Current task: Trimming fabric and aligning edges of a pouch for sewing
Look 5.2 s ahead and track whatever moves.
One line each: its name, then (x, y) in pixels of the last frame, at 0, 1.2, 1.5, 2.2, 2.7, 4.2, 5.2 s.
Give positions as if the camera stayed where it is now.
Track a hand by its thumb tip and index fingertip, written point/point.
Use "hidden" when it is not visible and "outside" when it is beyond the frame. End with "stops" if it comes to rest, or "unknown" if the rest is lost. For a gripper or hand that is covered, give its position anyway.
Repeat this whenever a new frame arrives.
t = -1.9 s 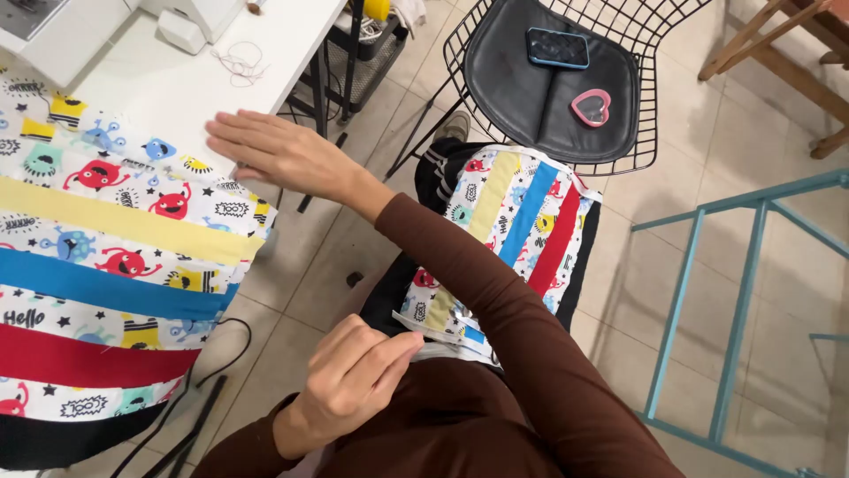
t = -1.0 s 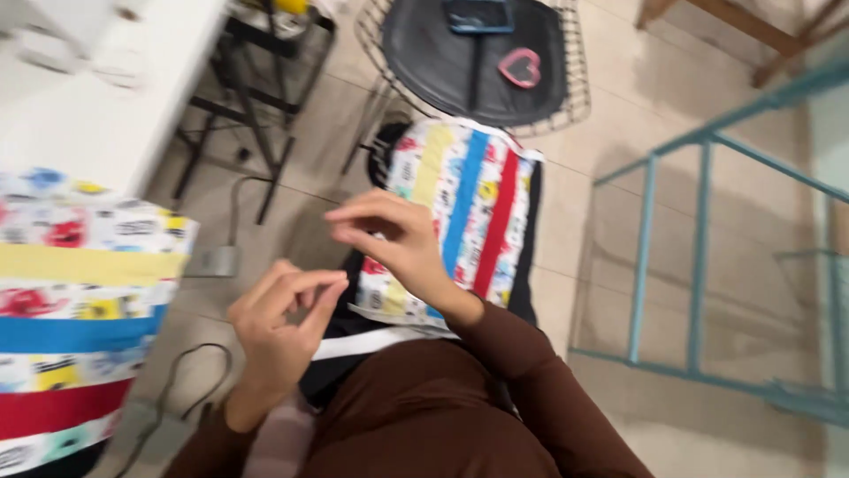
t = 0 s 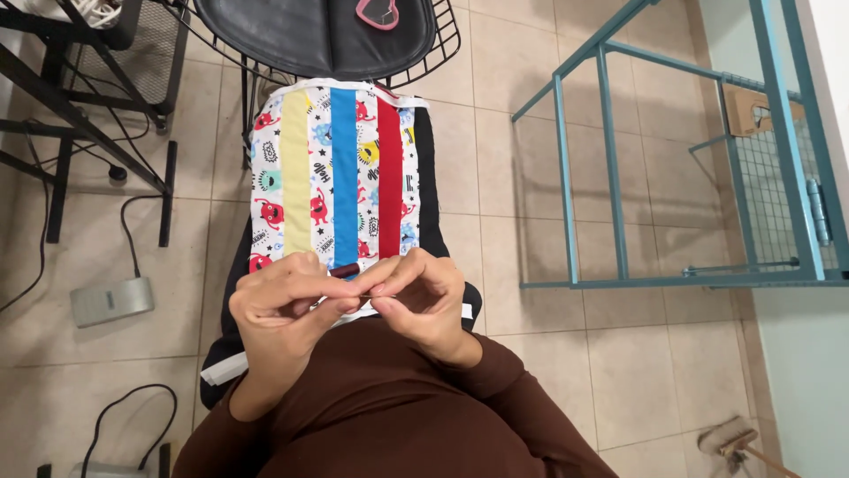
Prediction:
thin sewing needle: (367, 296) (366, 302) (367, 303) (412, 265) (580, 202) (668, 180) (339, 227)
length of dark sewing thread: (362, 297) (363, 303) (366, 304) (360, 268) (327, 224) (322, 206) (319, 235)
left hand: (357, 298)/(352, 289) (364, 302)/(359, 296) (367, 302)/(361, 294) (294, 262)/(302, 262) (76, 233)/(83, 233) outside (299, 235)/(299, 230)
right hand: (374, 299)/(381, 297) (368, 305)/(375, 299) (368, 304)/(373, 299) (415, 267)/(419, 268) (558, 217)/(554, 214) (661, 187)/(657, 179) (337, 225)/(350, 254)

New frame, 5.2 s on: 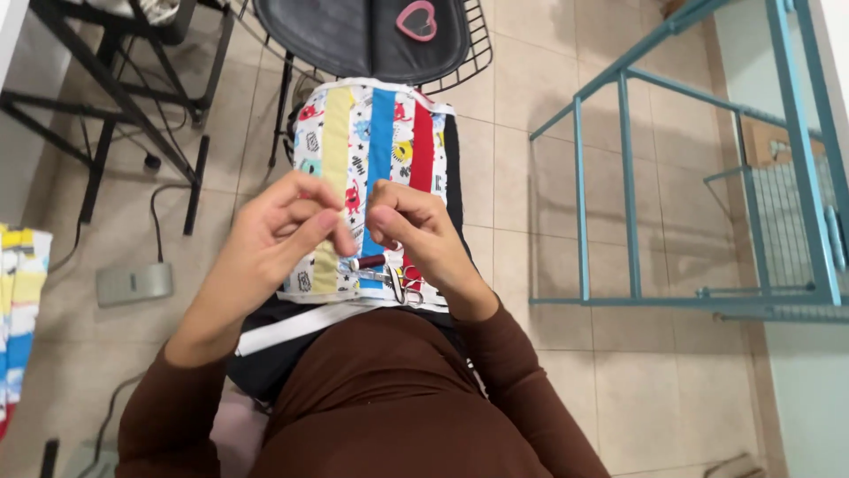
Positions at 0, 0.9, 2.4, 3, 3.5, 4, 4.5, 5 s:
thin sewing needle: (373, 212) (369, 223) (435, 204) (457, 188) (404, 233) (399, 233) (440, 198) (386, 228)
length of dark sewing thread: (354, 219) (366, 227) (413, 226) (425, 237) (405, 229) (399, 228) (417, 222) (384, 218)
left hand: (335, 217)/(335, 214) (366, 231)/(365, 222) (398, 229)/(387, 229) (402, 269)/(397, 265) (392, 233)/(405, 237) (395, 221)/(391, 239) (393, 240)/(399, 237) (375, 228)/(375, 223)
right hand: (373, 209)/(380, 241) (376, 212)/(372, 238) (437, 205)/(426, 232) (460, 190)/(445, 218) (398, 245)/(395, 272) (395, 245)/(395, 270) (440, 199)/(424, 226) (381, 231)/(384, 253)

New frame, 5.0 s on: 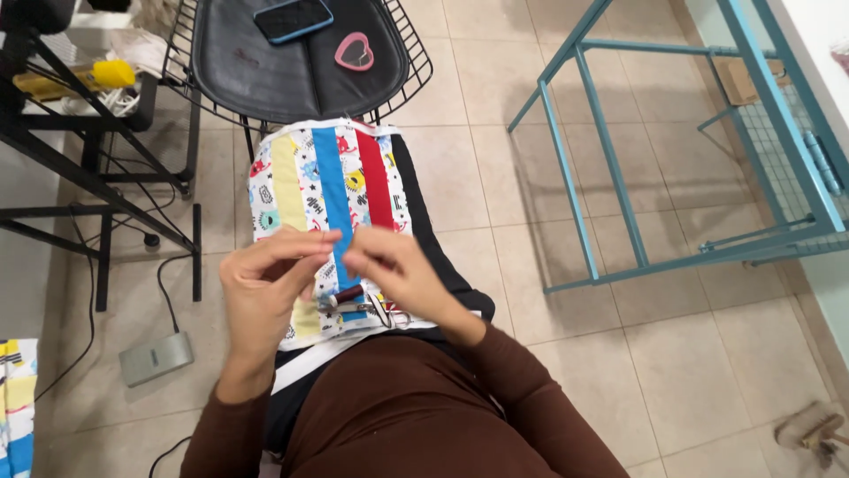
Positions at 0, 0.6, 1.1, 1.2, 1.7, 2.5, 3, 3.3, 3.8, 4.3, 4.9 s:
striped monster-print fabric pouch: (332, 219) (332, 219) (332, 219) (332, 219) (332, 219) (332, 219) (312, 205) (303, 207) (299, 218) (298, 210) (306, 217)
thin sewing needle: (346, 252) (353, 254) (378, 227) (390, 211) (398, 232) (568, 176) (415, 214) (414, 235) (379, 191) (364, 182) (374, 181)
length of dark sewing thread: (341, 243) (353, 248) (362, 237) (371, 237) (373, 254) hidden hidden hidden hidden hidden (380, 190)
left hand: (332, 255)/(330, 250) (344, 242)/(348, 253) (342, 237)/(326, 268) (352, 245)/(331, 273) (346, 267)/(339, 285) (174, 318)/(178, 312) (244, 243)/(247, 232) (241, 306)/(235, 267) (320, 231)/(326, 194) (314, 228)/(317, 193) (328, 223)/(326, 217)
right hand: (341, 256)/(351, 276) (349, 261)/(358, 285) (371, 225)/(380, 249) (386, 212)/(391, 237) (396, 234)/(399, 247) (567, 178)/(569, 183) (420, 218)/(420, 221) (417, 238)/(417, 240) (382, 197)/(387, 198) (362, 192)/(370, 190) (371, 186)/(380, 188)

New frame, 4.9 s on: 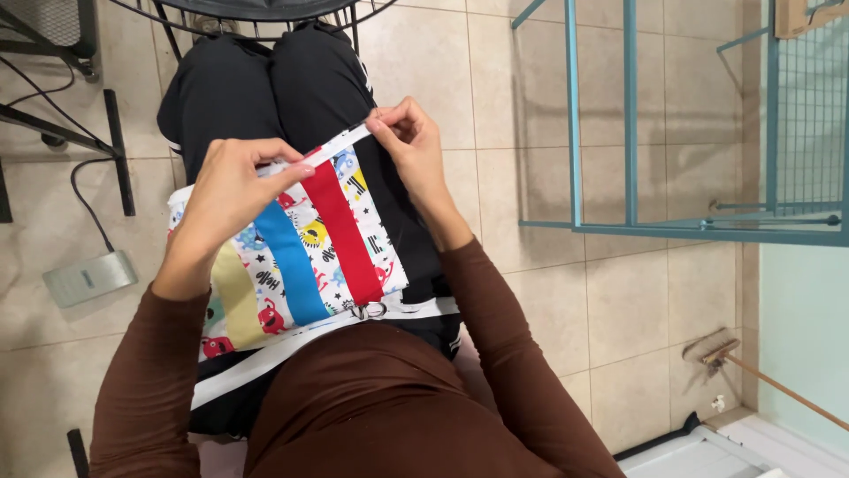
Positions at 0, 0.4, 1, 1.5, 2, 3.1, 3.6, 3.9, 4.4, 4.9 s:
striped monster-print fabric pouch: (292, 250) (295, 245) (293, 242) (292, 244) (293, 246) (303, 246) (326, 242) (345, 230) (338, 223) (344, 221)
thin sewing needle: (370, 113) (377, 112) (338, 135) (342, 131) (341, 135) (334, 138) (474, 123) (397, 121) (391, 120) (382, 123)
left hand: (310, 175)/(307, 165) (309, 164)/(315, 149) (325, 145)/(322, 139) (316, 137)/(311, 148) (316, 137)/(315, 144) (312, 142)/(323, 145) (365, 135)/(368, 126) stops
right hand: (367, 120)/(378, 122) (372, 118)/(387, 123) (334, 143)/(348, 142) (340, 136)/(351, 139) (340, 141)/(350, 144) (334, 144)/(346, 144) (482, 115)/(477, 108) (408, 122)/(403, 120) (410, 120)/(400, 120) (399, 120)/(385, 122)

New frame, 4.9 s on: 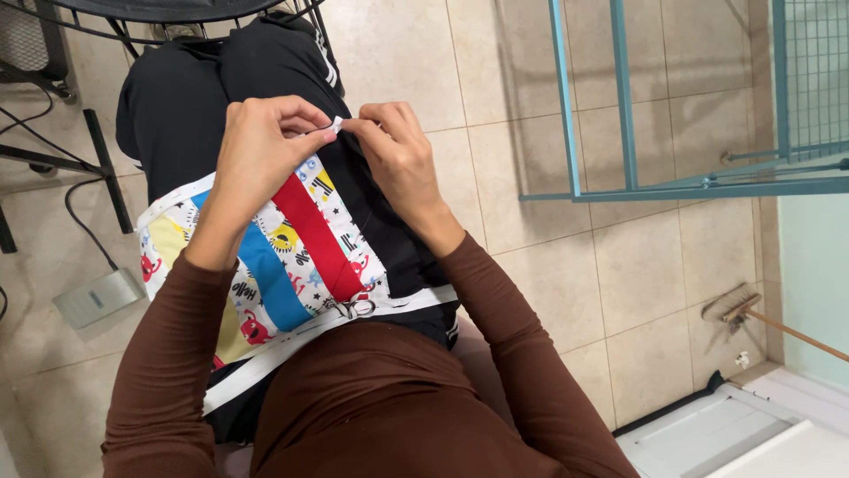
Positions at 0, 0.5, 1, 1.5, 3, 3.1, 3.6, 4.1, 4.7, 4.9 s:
thin sewing needle: (340, 125) (342, 125) (329, 130) (370, 403) (331, 129) (328, 129) (318, 133) (315, 139) (298, 145) (281, 195)
left hand: (329, 132)/(329, 121) (317, 136)/(326, 131) (322, 135)/(330, 129) (320, 126)/(330, 114) (299, 138)/(301, 133) (302, 141)/(303, 137) (304, 139)/(301, 135) (298, 146)/(306, 141) (300, 143)/(312, 141) (298, 139)/(309, 130)
right hand: (358, 119)/(342, 123) (356, 116)/(346, 121) (332, 138)/(324, 124) (363, 374)/(347, 384) (352, 124)/(340, 129) (350, 122)/(336, 127) (340, 128)/(325, 134) (332, 132)/(320, 135) (307, 150)/(298, 150) (291, 205)/(280, 199)

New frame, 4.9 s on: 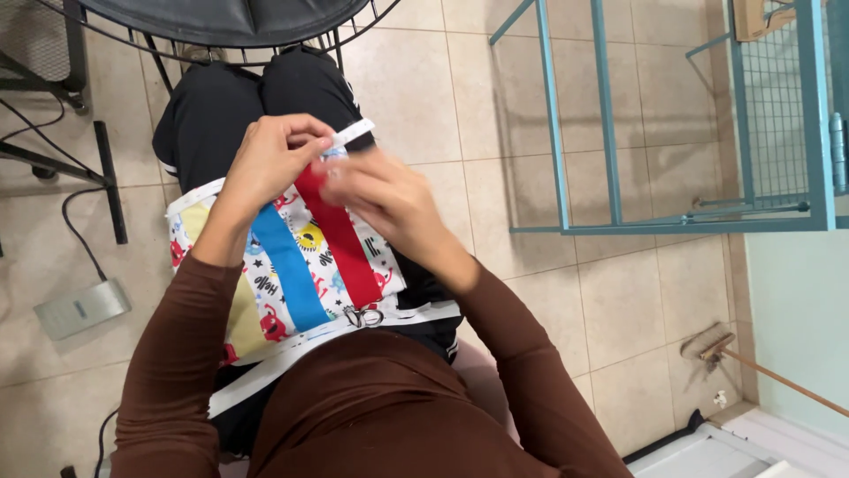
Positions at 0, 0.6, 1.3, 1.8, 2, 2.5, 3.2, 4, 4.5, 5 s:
thin sewing needle: (322, 183) (339, 167) (356, 149) (338, 137) (336, 139) (334, 147) (323, 159) (339, 155) (351, 152) (322, 143)
length of dark sewing thread: hidden (448, 240) hidden hidden hidden hidden hidden (470, 256) hidden hidden
left hand: (327, 144)/(337, 137) (323, 135)/(333, 127) (324, 145)/(325, 141) (310, 143)/(313, 141) (316, 147)/(318, 143) (317, 159)/(327, 154) (328, 157)/(331, 156) (315, 143)/(319, 138) (304, 155)/(306, 147) (295, 156)/(294, 148)
right hand: (330, 194)/(322, 186) (785, 471)/outside (371, 147)/(362, 149) (357, 133)/(346, 136) (352, 136)/(342, 139) (348, 140)/(341, 145) (328, 164)/(323, 163) (802, 467)/outside (362, 154)/(354, 153) (337, 140)/(326, 142)

